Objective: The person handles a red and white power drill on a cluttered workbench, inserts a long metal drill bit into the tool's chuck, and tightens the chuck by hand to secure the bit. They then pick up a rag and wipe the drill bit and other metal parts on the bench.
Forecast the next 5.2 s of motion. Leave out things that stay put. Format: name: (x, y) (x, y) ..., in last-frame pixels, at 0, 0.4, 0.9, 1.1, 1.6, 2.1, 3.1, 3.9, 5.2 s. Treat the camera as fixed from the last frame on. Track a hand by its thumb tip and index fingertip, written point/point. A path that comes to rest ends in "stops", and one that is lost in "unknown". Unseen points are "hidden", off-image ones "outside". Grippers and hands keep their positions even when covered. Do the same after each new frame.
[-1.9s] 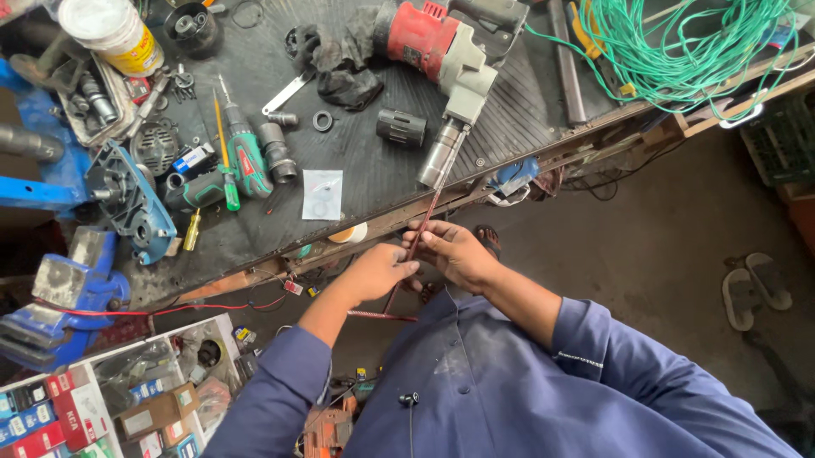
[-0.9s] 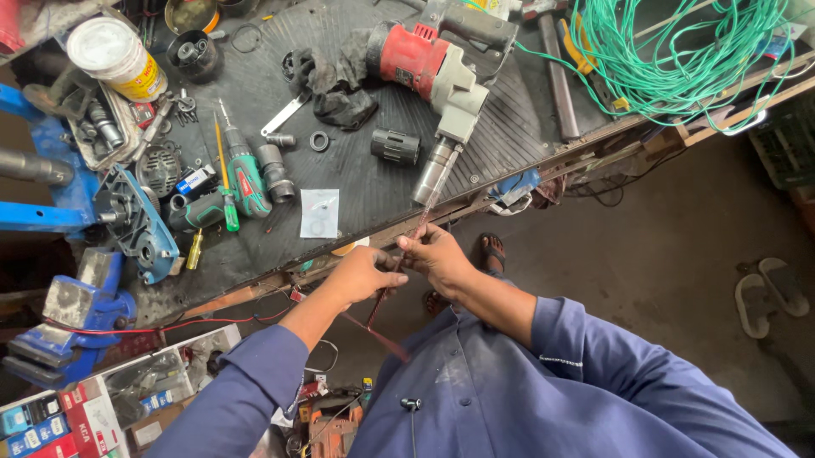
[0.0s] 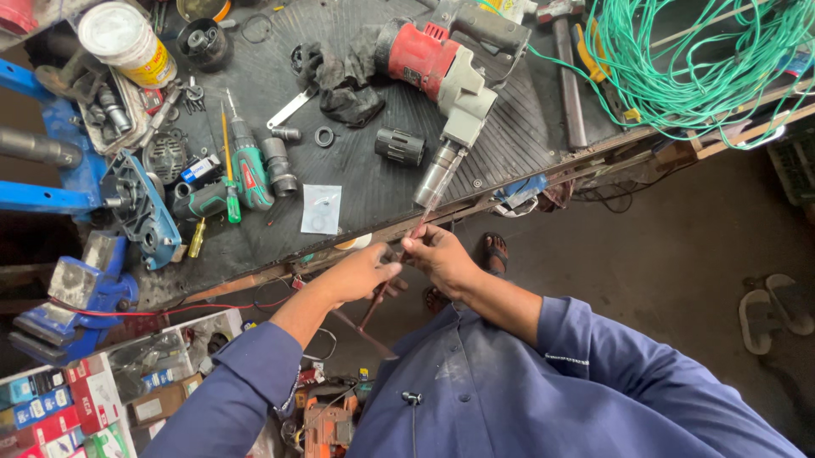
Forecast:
long red T-handle wrench: (401, 258) (405, 256) (408, 240) (400, 240) (398, 227) (408, 226) (290, 286) (383, 223) (394, 213)
left hand: (399, 271)/(399, 268) (403, 268)/(399, 265) (399, 277)/(387, 271) (392, 281)/(379, 269) (391, 255)/(376, 251) (394, 246)/(389, 245) (287, 311)/(283, 312) (375, 247)/(373, 224) (386, 232)/(385, 213)
right hand: (406, 239)/(409, 238) (412, 237)/(408, 234) (407, 232)/(410, 236) (415, 241)/(423, 246) (479, 159)/(459, 148) (469, 146)/(459, 136) (318, 123)/(317, 117) (413, 63)/(414, 60) (456, 170)/(441, 160)

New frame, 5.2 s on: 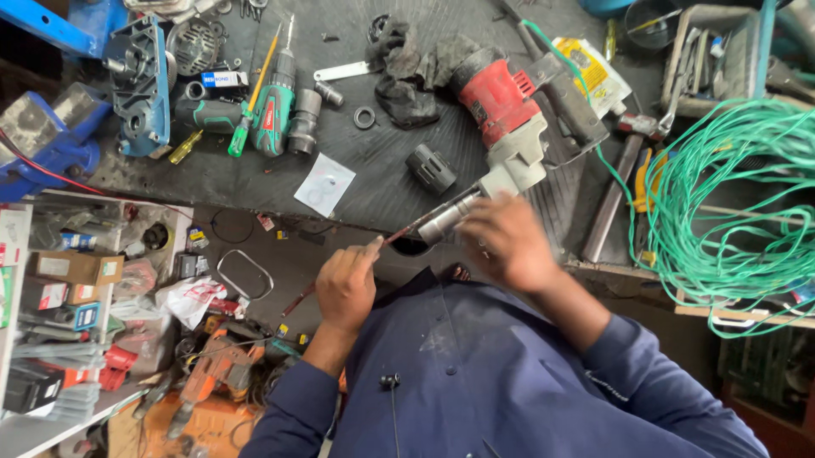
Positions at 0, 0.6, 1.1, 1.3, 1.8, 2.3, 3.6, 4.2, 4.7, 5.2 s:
long red T-handle wrench: (388, 240) (380, 255) (387, 251) (390, 258) (392, 283) (398, 267) (393, 276) stops
left hand: (371, 255)/(380, 237) (304, 332)/(282, 314) (297, 314)/(316, 294) (296, 313)/(319, 297) (328, 317)/(337, 327) (334, 340)/(287, 320) (366, 311)/(351, 295) (371, 309)/(367, 300) (372, 290)/(372, 292) (377, 292)/(376, 300)
right hand: (467, 238)/(459, 224) (425, 245)/(407, 229) (479, 128)/(507, 70) (482, 134)/(503, 68) (484, 129)/(499, 67) (449, 250)/(448, 239) (379, 270)/(389, 270) (391, 273)/(391, 260) (397, 269)/(394, 259) (401, 271)/(398, 258)

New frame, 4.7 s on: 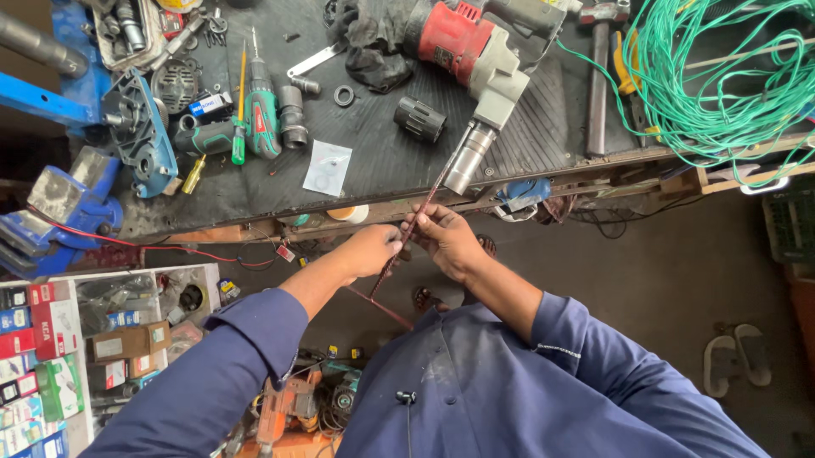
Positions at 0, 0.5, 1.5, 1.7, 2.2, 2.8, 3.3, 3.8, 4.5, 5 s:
red and white power drill: (471, 55) (471, 55) (471, 55) (471, 55) (471, 55) (471, 55) (471, 55) (471, 55) (483, 54) (484, 21)
long red T-handle wrench: (415, 219) (419, 221) (417, 216) (417, 220) (415, 220) (410, 219) (414, 210) (316, 231) (429, 181) (453, 166)
left hand: (404, 246)/(405, 250) (410, 244)/(411, 253) (404, 249)/(405, 258) (407, 251)/(405, 256) (406, 247)/(405, 252) (410, 238)/(399, 233) (404, 232)/(390, 228) (309, 266)/(302, 262) (442, 206)/(418, 171) (441, 169)/(419, 141)
right hand: (421, 215)/(416, 209) (426, 216)/(419, 206) (427, 212)/(416, 202) (419, 210)/(418, 206) (419, 213)/(414, 205) (445, 227)/(437, 220) (467, 120)/(461, 117) (295, 37)/(293, 35) outside outside

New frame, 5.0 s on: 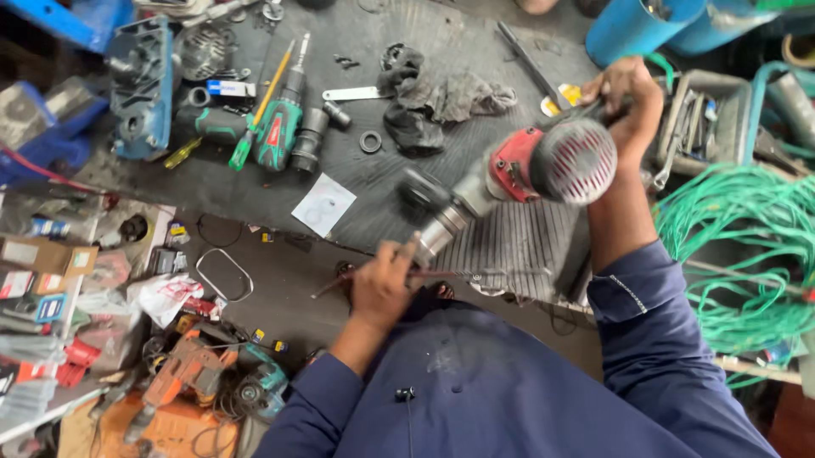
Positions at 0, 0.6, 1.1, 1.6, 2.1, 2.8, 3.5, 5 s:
red and white power drill: (525, 165) (544, 210) (544, 210) (544, 210) (544, 210) (544, 210) (536, 201) (539, 212)
long red T-handle wrench: (439, 274) (396, 278) (394, 289) (398, 294) (408, 291) (391, 297) (397, 282) (384, 302)
left hand: (427, 269)/(417, 236) (365, 307)/(384, 275) (362, 316)/(383, 288) (372, 326)/(388, 296) (381, 330)/(398, 298) (316, 367)/(308, 334) (329, 343)/(340, 350) (316, 367)/(297, 354)
right hand: (646, 77)/(624, 105) (648, 202)/(695, 199) (440, 273)/(442, 262) (444, 245)/(444, 256) (448, 241)/(448, 252) (452, 232)/(445, 247) (504, 222)/(559, 172) (373, 344)/(357, 332)

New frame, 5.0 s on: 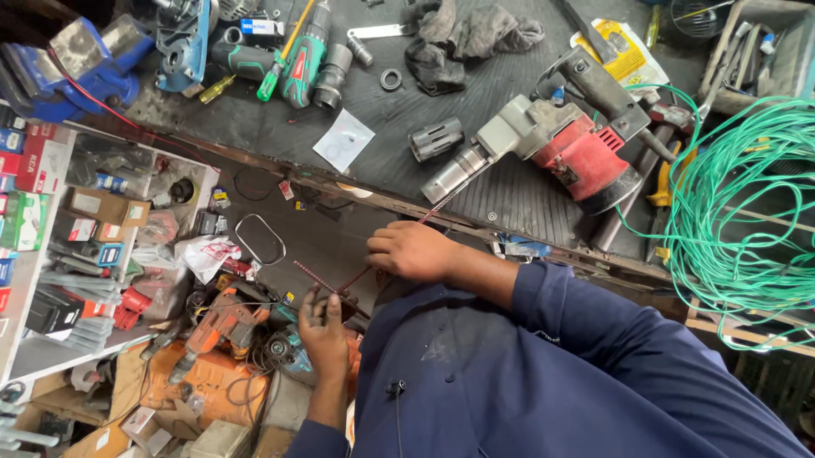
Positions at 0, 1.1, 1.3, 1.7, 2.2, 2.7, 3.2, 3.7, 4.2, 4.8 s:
left hand: (333, 299)/(318, 288) (334, 305)/(322, 288) (331, 289)/(344, 315) (320, 304)/(315, 287) (327, 304)/(335, 271) (329, 303)/(338, 266) (335, 308)/(345, 275) (329, 297)/(315, 250) (325, 278)/(349, 300) (329, 276)/(322, 262)
right hand: (386, 271)/(371, 260) (383, 274)/(371, 264) (375, 291)/(366, 266) (361, 287)/(357, 277) (365, 290)/(359, 276) (353, 292)/(356, 275) (351, 276)/(359, 264) (353, 277)/(366, 258) (349, 282)/(342, 274) (351, 286)/(344, 269)

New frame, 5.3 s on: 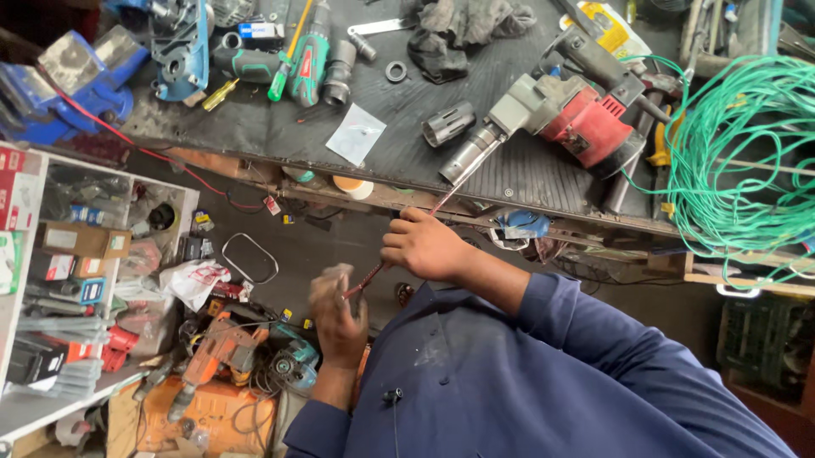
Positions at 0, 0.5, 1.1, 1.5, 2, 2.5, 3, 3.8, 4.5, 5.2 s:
long red T-handle wrench: (418, 223) (422, 223) (419, 217) (424, 216) (427, 215) (429, 224) (427, 220) (426, 218) (397, 196) (423, 189)
left hand: (357, 291)/(342, 270) (358, 280)/(346, 270) (398, 254)/(380, 236) (406, 254)/(395, 255) (408, 254)/(398, 246) (411, 259)/(401, 252) (419, 254)/(408, 249) (397, 263)/(397, 254) (376, 228)/(379, 203) (404, 218)/(408, 197)
right hand: (391, 267)/(393, 258) (422, 236)/(425, 220) (418, 213)/(420, 212) (432, 218)/(421, 207) (429, 213)/(428, 206) (429, 212)/(431, 206) (431, 209)/(433, 209) (499, 142)/(478, 133) outside (515, 133)/(515, 111)

